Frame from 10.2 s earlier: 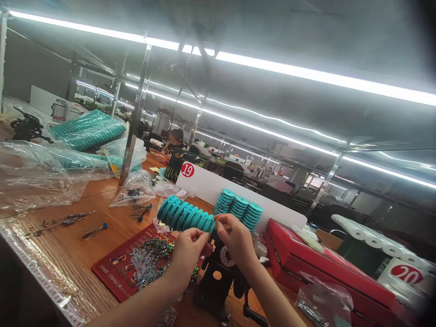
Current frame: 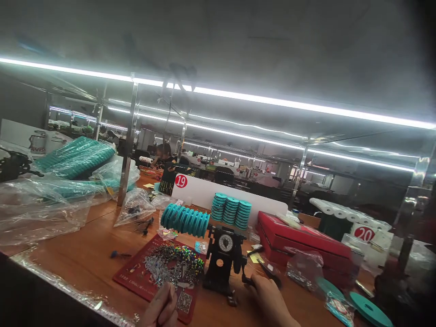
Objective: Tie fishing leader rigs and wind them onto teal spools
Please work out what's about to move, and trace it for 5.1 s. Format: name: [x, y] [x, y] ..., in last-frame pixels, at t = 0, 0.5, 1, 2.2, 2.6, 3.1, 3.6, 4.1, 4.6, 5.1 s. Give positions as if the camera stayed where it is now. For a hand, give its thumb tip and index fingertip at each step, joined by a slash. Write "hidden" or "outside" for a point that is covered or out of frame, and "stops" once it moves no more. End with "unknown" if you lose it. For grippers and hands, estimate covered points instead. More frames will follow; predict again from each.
right hand: [249, 280]/[250, 287] [250, 281]/[251, 286] [252, 286]/[252, 293] [254, 269]/[244, 259] [206, 217]/[201, 211] [208, 212]/[203, 211] [208, 210]/[206, 220] [205, 226]/[205, 228] [206, 220]/[206, 220] [203, 214]/[201, 214]

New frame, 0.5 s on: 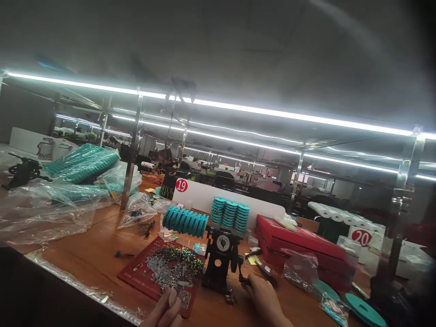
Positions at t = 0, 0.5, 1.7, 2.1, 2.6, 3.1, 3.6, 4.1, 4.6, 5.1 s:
right hand: [248, 281]/[248, 286] [249, 285]/[250, 292] [250, 267]/[241, 259] [205, 218]/[201, 213] [207, 214]/[202, 214] [207, 212]/[205, 222] [204, 227]/[204, 228] [205, 221]/[205, 221] [202, 215]/[200, 216] [202, 210]/[208, 223]

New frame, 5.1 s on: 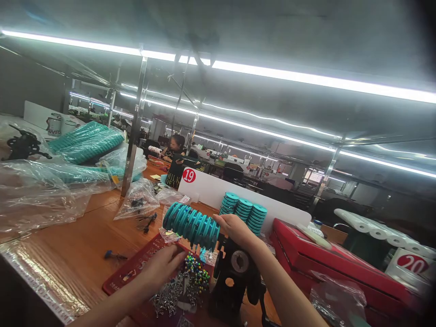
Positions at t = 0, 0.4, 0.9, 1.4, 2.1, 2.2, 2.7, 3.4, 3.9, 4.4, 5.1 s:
left hand: [188, 248]/[185, 259] [197, 236]/[215, 229] [202, 240]/[217, 231] [201, 245]/[222, 220] [203, 234]/[218, 223] [204, 232]/[216, 225] [205, 232]/[212, 229] stops
right hand: [214, 215]/[220, 232] [214, 214]/[221, 231] [215, 214]/[221, 230] [229, 232]/[224, 234] [213, 260]/[207, 266] [210, 258]/[204, 261] [205, 251]/[202, 259] [206, 255]/[200, 262] [201, 249]/[198, 253] [194, 252]/[190, 257] [202, 253]/[198, 255]

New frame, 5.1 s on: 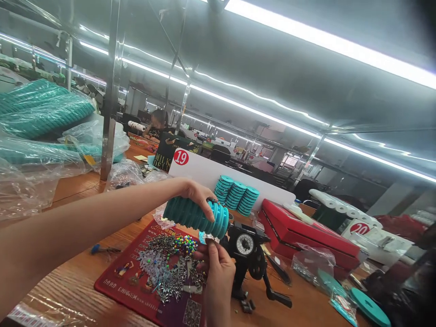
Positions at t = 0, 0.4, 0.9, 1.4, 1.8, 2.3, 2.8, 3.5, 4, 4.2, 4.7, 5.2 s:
left hand: [213, 221]/[218, 215] [212, 221]/[219, 214] [215, 224]/[220, 215] [209, 235]/[227, 206] [204, 234]/[226, 211] [209, 224]/[227, 215] [207, 237]/[229, 209] stops
right hand: [210, 242]/[205, 243] [214, 239]/[207, 241] [205, 267]/[199, 277] [203, 308]/[194, 313] [198, 289]/[191, 288] [182, 264]/[177, 267] [221, 247]/[216, 247] [235, 212]/[231, 217] [232, 213]/[230, 222] [232, 215]/[229, 224] stops

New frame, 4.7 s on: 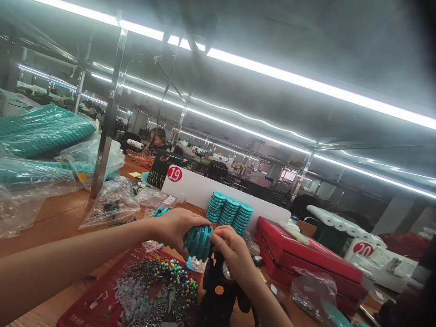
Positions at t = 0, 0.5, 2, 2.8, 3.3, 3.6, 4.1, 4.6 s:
right hand: [214, 234]/[211, 242] [213, 236]/[211, 243] [172, 278]/[168, 281] [207, 228]/[205, 231] [206, 230]/[203, 234] [208, 231]/[204, 238] stops

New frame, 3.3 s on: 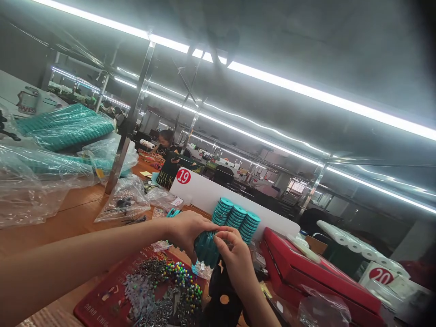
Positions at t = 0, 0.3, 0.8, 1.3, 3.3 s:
left hand: [195, 269]/[230, 230] [194, 270]/[224, 229] [197, 269]/[226, 231] [197, 269]/[225, 232] [191, 256]/[210, 225]
right hand: [217, 237]/[213, 240] [218, 238]/[215, 244] [220, 237]/[217, 244] [219, 238]/[216, 244] [167, 283]/[159, 287]

